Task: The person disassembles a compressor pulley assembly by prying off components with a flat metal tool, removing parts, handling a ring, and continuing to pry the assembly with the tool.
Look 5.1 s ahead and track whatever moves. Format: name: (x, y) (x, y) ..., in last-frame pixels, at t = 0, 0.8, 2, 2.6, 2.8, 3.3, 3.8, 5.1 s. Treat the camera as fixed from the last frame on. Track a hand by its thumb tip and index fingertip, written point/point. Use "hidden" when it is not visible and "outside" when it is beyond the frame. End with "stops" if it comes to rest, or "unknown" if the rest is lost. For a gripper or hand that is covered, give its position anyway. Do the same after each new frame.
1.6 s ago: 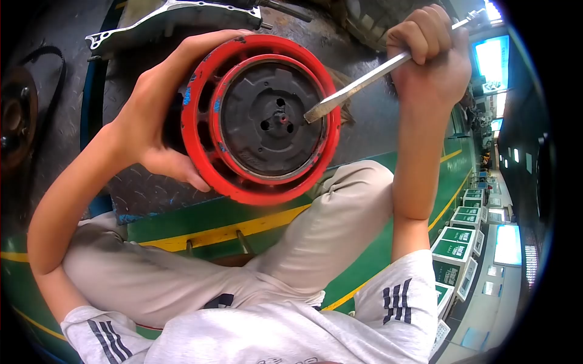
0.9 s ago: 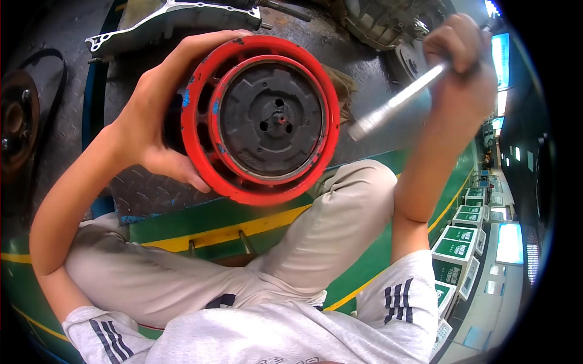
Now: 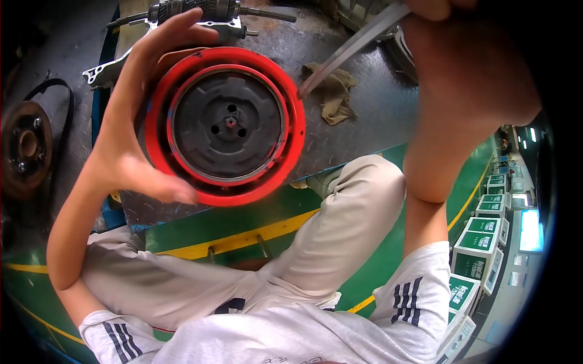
red compressor pulley assembly with black clutch plate: (226, 126) (212, 134) (215, 133) (217, 133) stops
flat metal pry tool: (392, 16) (400, 24) (380, 40) (382, 37) (383, 18) (379, 20) (378, 22) (373, 70)
left hand: (196, 211)/(187, 9) (222, 218)/(179, 56) (200, 197)/(201, 51) (196, 201)/(202, 51) unknown

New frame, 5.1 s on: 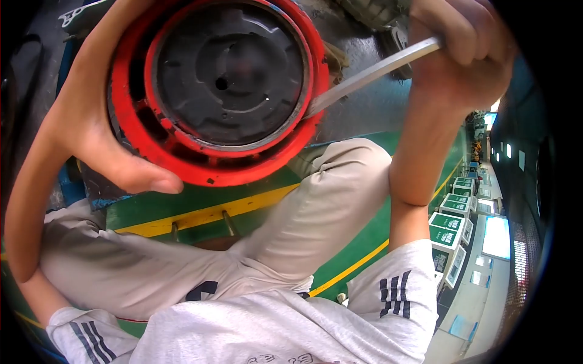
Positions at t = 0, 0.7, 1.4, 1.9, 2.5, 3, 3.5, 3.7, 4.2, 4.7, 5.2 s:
red compressor pulley assembly with black clutch plate: (223, 80) (223, 82) (221, 80) (232, 77) (230, 77) (228, 76) (227, 76) (224, 76) (225, 74) (234, 70) (230, 67)
flat metal pry tool: (417, 51) (441, 84) (440, 67) (407, 58) (434, 77) (443, 88) (411, 32) (371, 20) (391, 46) (436, 44) (438, 49)
left hand: (193, 173)/outside (195, 170)/outside (189, 183)/outside (156, 176)/outside (164, 176)/outside unknown

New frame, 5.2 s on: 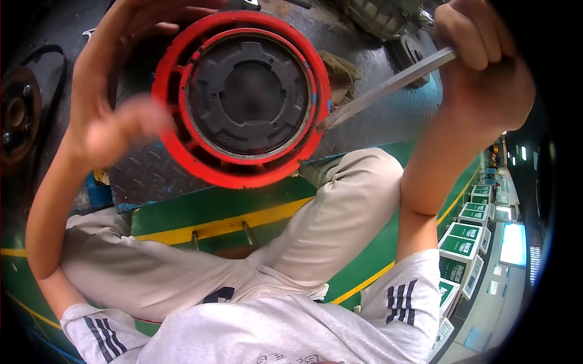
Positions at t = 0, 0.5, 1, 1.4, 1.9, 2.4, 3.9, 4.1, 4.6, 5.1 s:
flat metal pry tool: (433, 62) (418, 73) (423, 85) (428, 79) (412, 78) (411, 91) (420, 90) (417, 92) (414, 104) (401, 114)
left hand: (165, 120)/outside (248, 180)/outside (257, 147)/outside (262, 142)/(228, 3) (267, 141)/(222, 22) (268, 135)/(228, 15) (267, 126)/(238, 23) (268, 127)/(244, 26) (262, 118)/(234, 21) (255, 120)/(227, 27)

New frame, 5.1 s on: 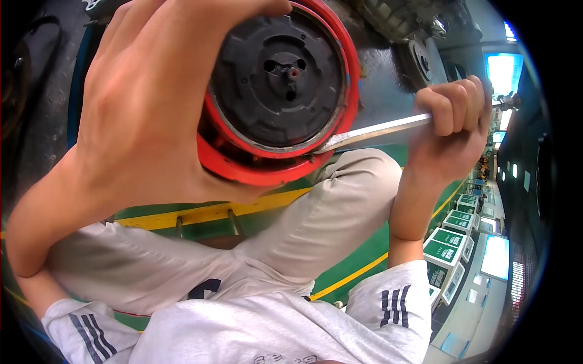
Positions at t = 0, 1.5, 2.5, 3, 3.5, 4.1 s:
red compressor pulley assembly with black clutch plate: (275, 86) (269, 93) (267, 67) (265, 89) (279, 79) (283, 82)
flat metal pry tool: (419, 119) (412, 111) (445, 102) (428, 90) (392, 101) (432, 127)
left hand: (271, 104)/outside (281, 116)/outside (295, 107)/outside (307, 118)/outside (305, 100)/outside (298, 120)/outside
right hand: (490, 84)/(474, 123) (472, 59)/(465, 99) unknown

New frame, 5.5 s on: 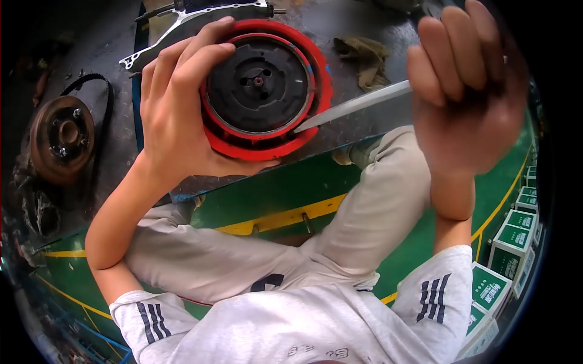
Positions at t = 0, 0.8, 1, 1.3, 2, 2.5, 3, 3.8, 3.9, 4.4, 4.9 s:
red compressor pulley assembly with black clutch plate: (264, 89) (245, 92) (242, 91) (237, 91) (241, 95) (237, 96) (245, 96) (239, 96) (238, 96) (235, 95) (240, 96)
flat metal pry tool: (401, 88) (416, 40) (407, 42) (385, 38) (411, 69) (420, 69) (433, 77) (417, 72) (423, 67) (425, 66) (420, 64)
left hand: (258, 136)/(229, 41) (243, 150)/(183, 27) (231, 160)/(188, 24) (227, 156)/(183, 24) (249, 146)/(180, 37) (255, 144)/(180, 41) (239, 121)/(193, 41) (241, 125)/(187, 43) (247, 131)/(185, 43) (252, 135)/(177, 40) (246, 123)/(185, 39)

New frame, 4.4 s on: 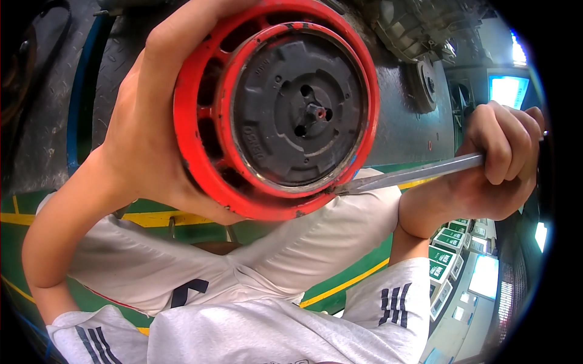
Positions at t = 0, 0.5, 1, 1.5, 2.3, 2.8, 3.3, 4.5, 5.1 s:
flat metal pry tool: (455, 165) (450, 158) (431, 179) (399, 145) (445, 176) (458, 186) (432, 217) (426, 236) (443, 208)
left hand: (258, 162)/outside (253, 143)/outside (255, 147)/outside (246, 164)/outside (254, 192)/outside (258, 180)/outside (270, 168)/outside (274, 147)/outside (259, 161)/outside

